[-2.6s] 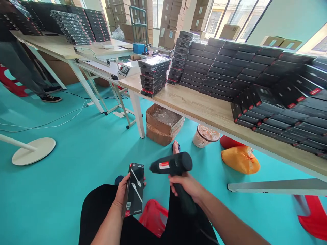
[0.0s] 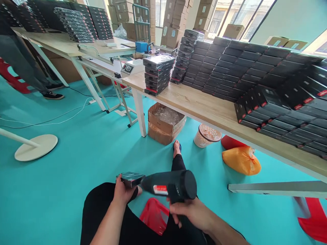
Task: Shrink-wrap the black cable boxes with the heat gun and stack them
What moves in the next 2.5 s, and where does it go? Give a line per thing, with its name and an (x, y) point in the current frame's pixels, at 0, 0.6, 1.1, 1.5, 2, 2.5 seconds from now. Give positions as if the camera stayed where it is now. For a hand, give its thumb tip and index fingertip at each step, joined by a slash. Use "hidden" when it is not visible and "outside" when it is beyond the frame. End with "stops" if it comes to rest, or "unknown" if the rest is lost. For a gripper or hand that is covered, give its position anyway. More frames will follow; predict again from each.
black heat gun: (171, 186) (179, 167) (180, 166) (177, 161) (177, 195) (161, 165)
black cable box: (132, 180) (145, 175) (143, 180) (142, 184) (138, 182) (134, 189)
left hand: (125, 174)/(129, 172) (143, 178)/(142, 172) unknown
right hand: (167, 209)/(169, 212) (172, 187)/(171, 185) (177, 184)/(175, 182) (175, 177)/(173, 176) (181, 223)/(177, 217) (165, 181)/(165, 180)

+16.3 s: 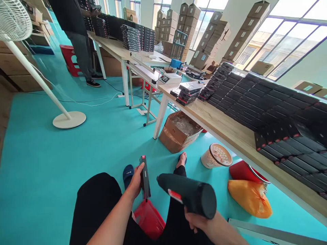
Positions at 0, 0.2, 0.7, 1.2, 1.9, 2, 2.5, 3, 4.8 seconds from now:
black heat gun: (188, 193) (189, 202) (190, 173) (184, 203) (198, 175) (199, 173) (187, 169) (181, 185) (182, 165)
black cable box: (145, 177) (142, 177) (149, 182) (142, 169) (148, 181) (149, 180) (150, 180) hidden hidden
left hand: (143, 163)/(147, 167) (137, 164)/(145, 164) (146, 167)/(155, 170) (135, 163)/(144, 158) (146, 166)/(154, 166) (146, 166)/(155, 167) (147, 167)/(153, 169) unknown
right hand: (186, 219)/(188, 221) (192, 227)/(185, 225) (189, 188)/(183, 187) (186, 224)/(182, 227) (201, 188)/(191, 186) (201, 186)/(192, 184) (186, 183)/(180, 181) (185, 204)/(178, 198) (185, 197)/(185, 198)

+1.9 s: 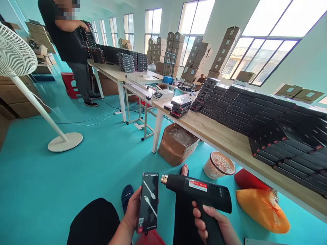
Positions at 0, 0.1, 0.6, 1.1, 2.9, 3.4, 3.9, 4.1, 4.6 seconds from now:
black heat gun: (199, 191) (199, 189) (186, 185) (182, 204) (180, 181) (175, 178) (188, 184) (185, 213) (189, 201)
black cable box: (149, 202) (149, 201) (150, 201) hidden hidden (148, 203) (148, 199) (147, 197) (137, 191)
right hand: (203, 205)/(193, 204) (203, 203)/(194, 202) (186, 202)/(181, 200) (187, 227)/(180, 221) (186, 219)/(186, 220) (183, 203)/(180, 197) (192, 217)/(187, 210) (196, 241)/(189, 230) (184, 230)/(179, 227)

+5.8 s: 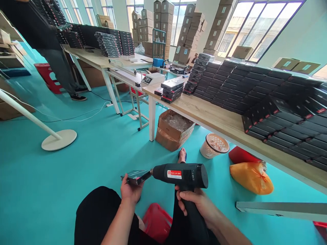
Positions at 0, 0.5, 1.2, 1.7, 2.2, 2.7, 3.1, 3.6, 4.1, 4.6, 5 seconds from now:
black heat gun: (181, 175) (191, 186) (178, 170) (171, 184) (195, 177) (189, 168) (181, 167) (183, 164) (178, 157) (174, 188) (170, 192)
black cable box: (137, 178) (139, 177) (147, 183) (143, 185) (145, 184) (148, 190) (149, 186) (147, 183) (145, 187) (142, 185) (133, 182)
left hand: (129, 175)/(132, 172) (135, 178)/(135, 173) (144, 180)/(144, 178) (141, 175)/(142, 176) (141, 174)/(151, 171) (146, 175)/(155, 177) (145, 172)/(154, 174) (142, 172)/(151, 172) (141, 173)/(150, 172) (138, 172)/(147, 172) (126, 177)/(131, 174)
right hand: (181, 193)/(176, 190) (194, 207)/(187, 203) (176, 189)/(173, 187) (180, 211)/(176, 203) (195, 188)/(188, 188) (189, 181)/(183, 181) (177, 188)/(174, 185) (178, 183)/(176, 181) (177, 181)/(175, 177) (185, 213)/(184, 209) (172, 214)/(175, 219)

